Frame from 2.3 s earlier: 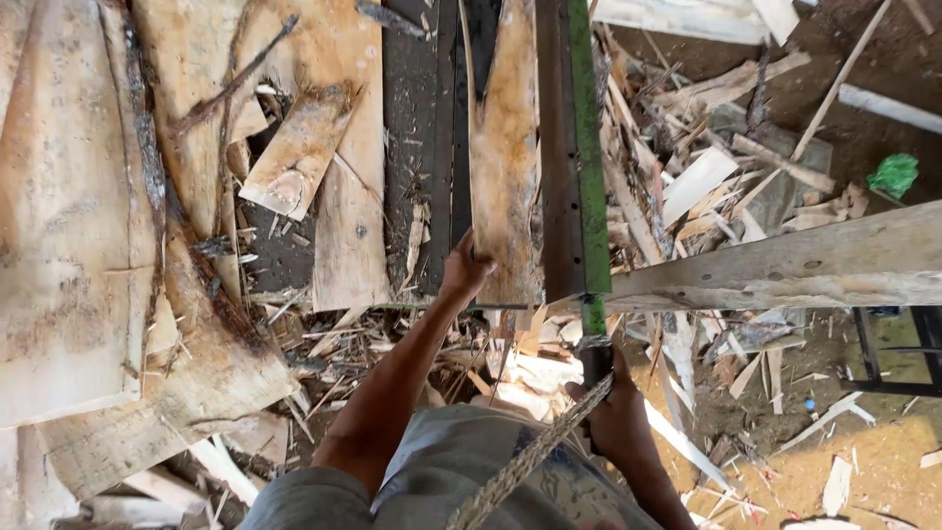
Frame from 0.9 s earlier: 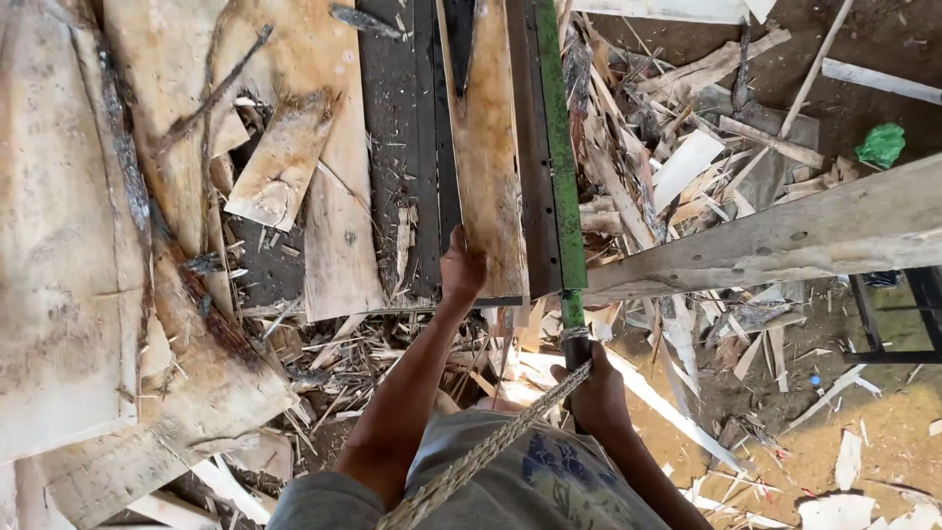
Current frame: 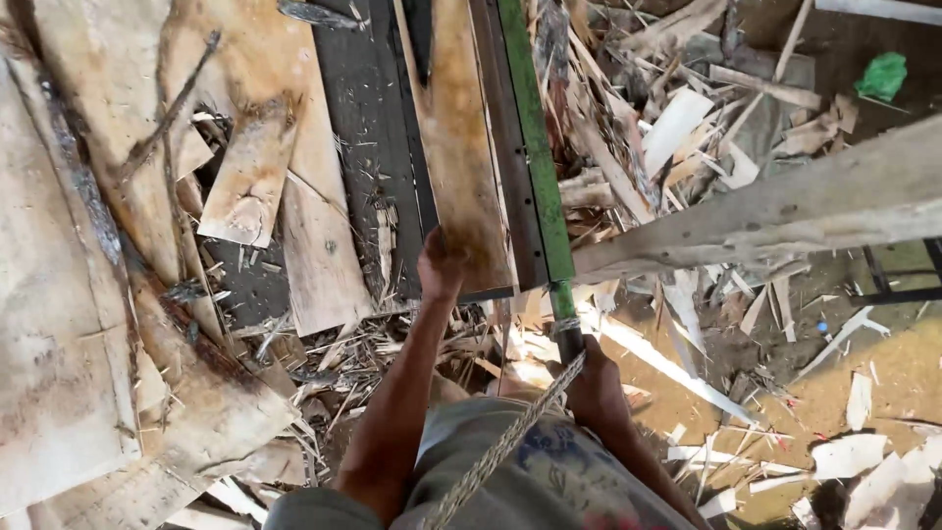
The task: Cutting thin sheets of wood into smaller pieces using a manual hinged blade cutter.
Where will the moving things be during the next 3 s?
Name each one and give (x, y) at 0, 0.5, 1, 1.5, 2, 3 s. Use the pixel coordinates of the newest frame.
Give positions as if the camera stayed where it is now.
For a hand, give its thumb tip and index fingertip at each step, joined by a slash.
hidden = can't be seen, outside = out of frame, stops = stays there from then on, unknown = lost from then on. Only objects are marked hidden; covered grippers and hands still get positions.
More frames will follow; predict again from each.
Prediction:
long narrow orange-brown wood strip: (462, 147) (459, 196) (462, 214) (460, 211) (416, 210) (399, 224)
left hand: (458, 254)/(451, 231) (456, 310)/(456, 306) (458, 327)/(467, 321) (472, 315)/(473, 325) (432, 353)/(437, 347) (419, 392)/(421, 380)
right hand: (553, 367)/(572, 350) (556, 366)/(547, 338) (509, 344)/(510, 341) (534, 334)/(523, 338) (509, 332)/(503, 314) (456, 344)/(455, 350)

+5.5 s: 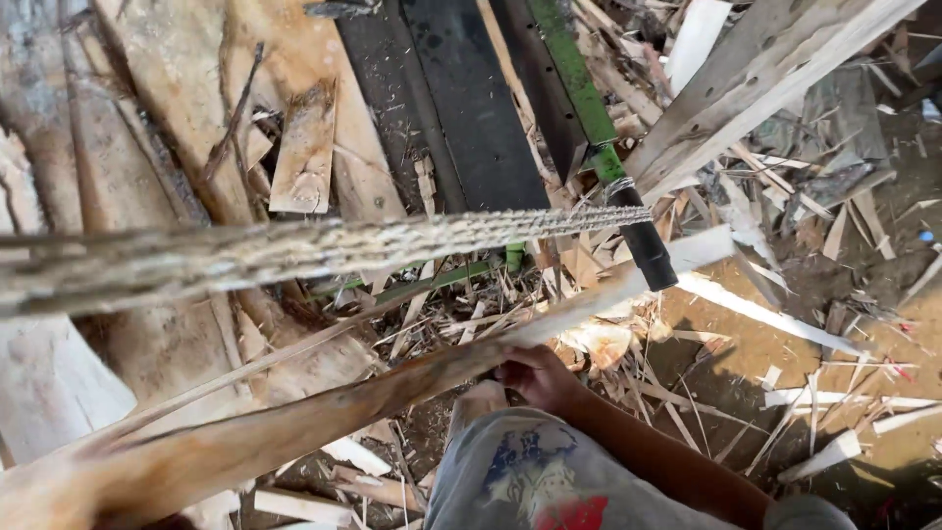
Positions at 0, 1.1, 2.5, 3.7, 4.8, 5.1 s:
long narrow orange-brown wood strip: (346, 408) (520, 226) (563, 219) (444, 242) (452, 235) (457, 228)
green hinged cutter blade with handle: (567, 74) (582, 51) (567, 79) (535, 27) stops
left hand: (154, 507)/(160, 484) (477, 260)/(486, 262) (537, 241)/(537, 244) (449, 241)/(447, 240) (455, 227)/(448, 223) (462, 240)/(453, 238)
right hand: (510, 349)/(502, 350) (636, 222)/(646, 156) (620, 242)/(640, 214) (684, 243)/(689, 237) (649, 280)/(646, 255) (707, 349)/(711, 323)

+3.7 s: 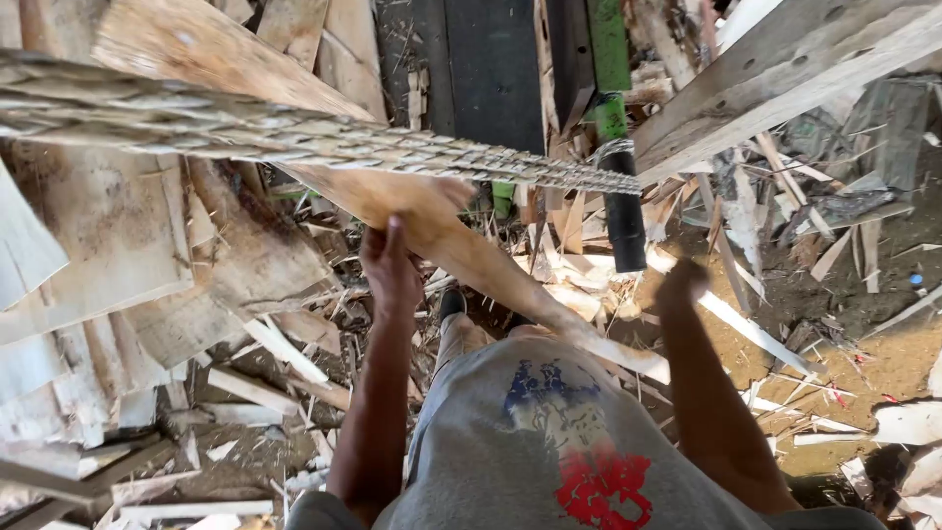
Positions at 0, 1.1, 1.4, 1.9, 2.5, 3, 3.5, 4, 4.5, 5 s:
long narrow orange-brown wood strip: (405, 213) (424, 205) (420, 203) (328, 198) (85, 324) outside outside outside outside hidden
small rectangular wood piece with knot: (291, 29) (291, 29) (291, 29) (291, 29) (291, 29) (291, 29) (291, 29) (291, 29) (274, 83) (370, 225)
left hand: (395, 220)/(398, 217) (422, 200)/(416, 194) (429, 215)/(421, 209) (387, 243)/(373, 226) outside (108, 410)/(97, 401) (244, 335)/(253, 315) (235, 370)/(250, 349) (221, 388)/(241, 368) (313, 261)/(330, 252)
right hand: (667, 273)/(674, 268) (607, 309)/(614, 281) (647, 391)/(662, 365) (623, 411)/(616, 384) (461, 318)/(470, 302) (234, 410)/(241, 381) (329, 311)/(338, 291) (260, 172)/(275, 144) (288, 146)/(290, 146) (366, 295)/(365, 291)

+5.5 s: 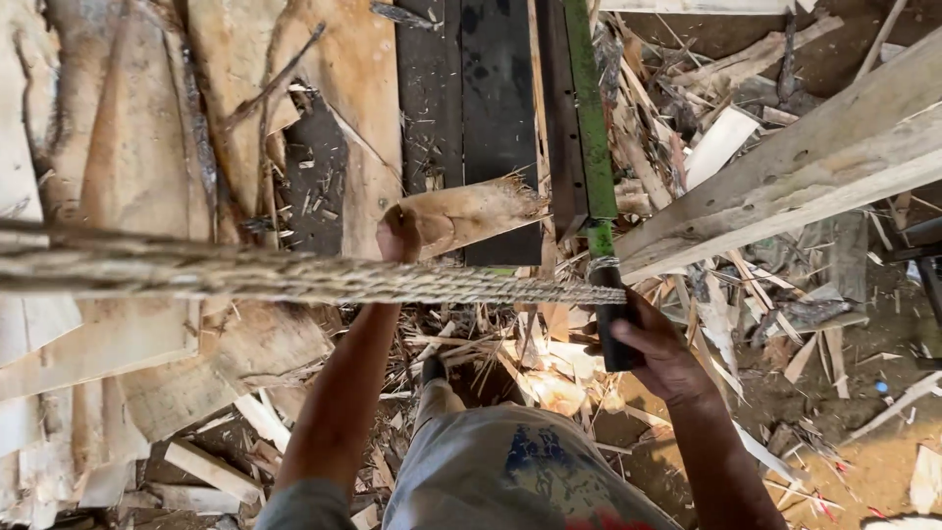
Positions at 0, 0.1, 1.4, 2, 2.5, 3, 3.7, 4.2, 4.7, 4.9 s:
green hinged cutter blade with handle: (583, 118) (586, 119) (580, 113) (591, 103) (594, 102) (595, 101) (579, 108) (571, 114) (577, 97) (574, 96)
small rectangular wood piece with knot: (468, 215) (472, 211) (474, 151) (505, 171) (507, 127) (522, 141) (521, 133) stops
left hand: (411, 215)/(409, 216) (417, 201)/(414, 206) (435, 179)/(434, 174) (483, 211)/(483, 209) (502, 180)/(492, 178) (529, 188)/(490, 165) (516, 181)/(505, 150) (523, 184)/(510, 154) (528, 171)/(492, 152) (515, 169)/(493, 160)
right hand: (617, 320)/(603, 284) (596, 323)/(600, 283) (598, 301)/(606, 276) (605, 292)/(617, 267) (604, 289)/(615, 269) (609, 288)/(617, 265) (600, 288)/(617, 254) (586, 298)/(604, 274) (584, 291)/(606, 273) (583, 288)/(602, 270)

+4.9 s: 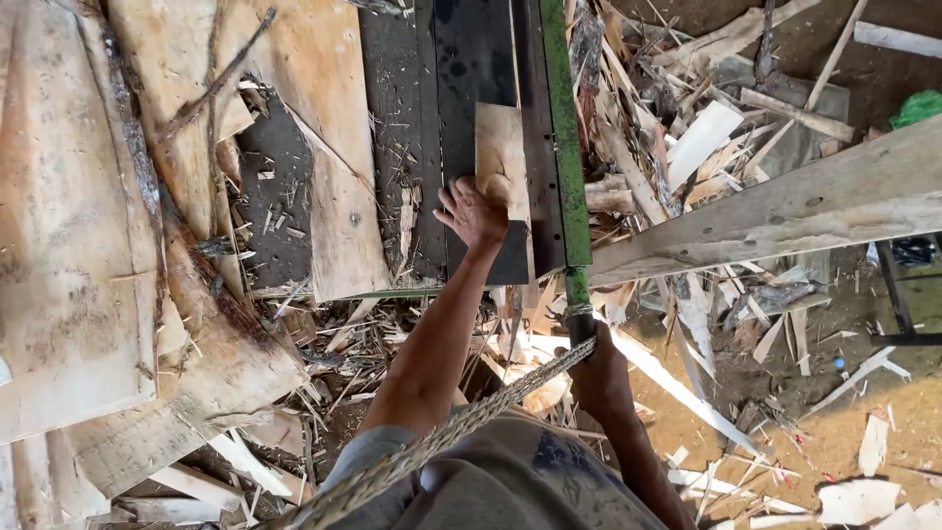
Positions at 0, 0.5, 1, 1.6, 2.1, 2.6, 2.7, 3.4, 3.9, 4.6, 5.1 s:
green hinged cutter blade with handle: (559, 147) (564, 126) (577, 47) stops
small rectangular wood piece with knot: (502, 159) (476, 181) (447, 260) (453, 267) (368, 310) (15, 279) outside outside stops
left hand: (494, 200)/(471, 188) (448, 214)/(444, 206) (424, 310)/(422, 292) (420, 321)/(420, 308) (350, 350)/(347, 335) (27, 283)/outside (323, 303)/(272, 277) (340, 358)/(323, 341) (77, 427)/(120, 388) outside (69, 376)/(97, 369)
right hand: (560, 348)/(581, 327) (579, 357)/(588, 332) (572, 357)/(569, 320) (517, 338)/(520, 329) (513, 370)/(513, 364) (505, 370)/(509, 364) (501, 390)/(506, 382) (509, 386)/(502, 378) (495, 390)/(496, 381) (293, 421)/(300, 406) (111, 343)/(143, 323)

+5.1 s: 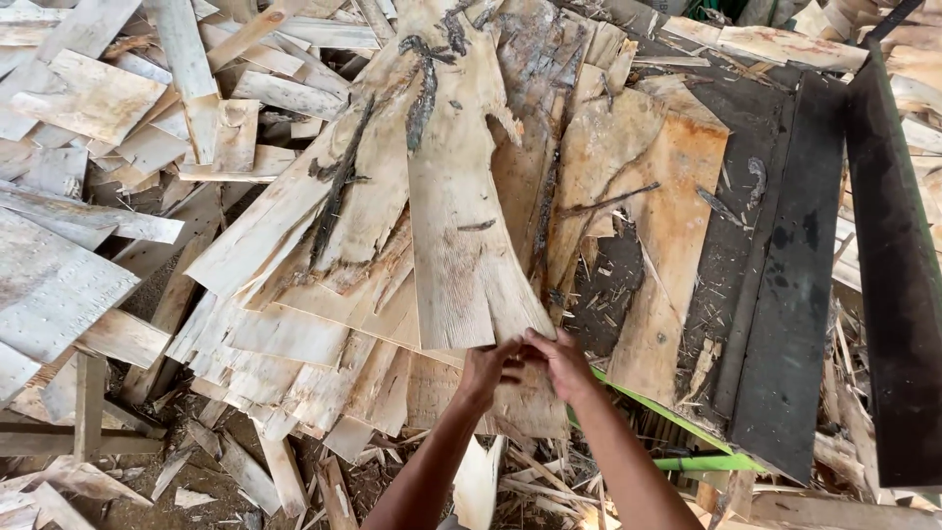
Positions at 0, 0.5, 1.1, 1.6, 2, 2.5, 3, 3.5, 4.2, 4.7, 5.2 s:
pale wood sheet with curved bark streak: (456, 177) (444, 164) (434, 145) (429, 142) (432, 144) (438, 152) (444, 149) (542, 119) (547, 158) (545, 217) (551, 248)
left hand: (515, 341)/(522, 346) (381, 254)/(374, 237) (381, 250)/(371, 234) (379, 252)/(370, 234) (380, 246)/(362, 229) (392, 225)/(384, 203) (393, 222)/(386, 201) (393, 221)/(386, 199) (391, 220)/(385, 198) (393, 222)/(386, 200) (505, 274)/(499, 262)
right hand: (532, 333)/(533, 330) (488, 324)/(485, 332) (472, 294)/(472, 314) (489, 285)/(491, 285) (495, 286)/(492, 287) (514, 311)/(507, 310) (516, 336)/(521, 297) (602, 265)/(604, 270) (552, 318)/(554, 320) (547, 395)/(561, 390) (544, 452)/(556, 443)

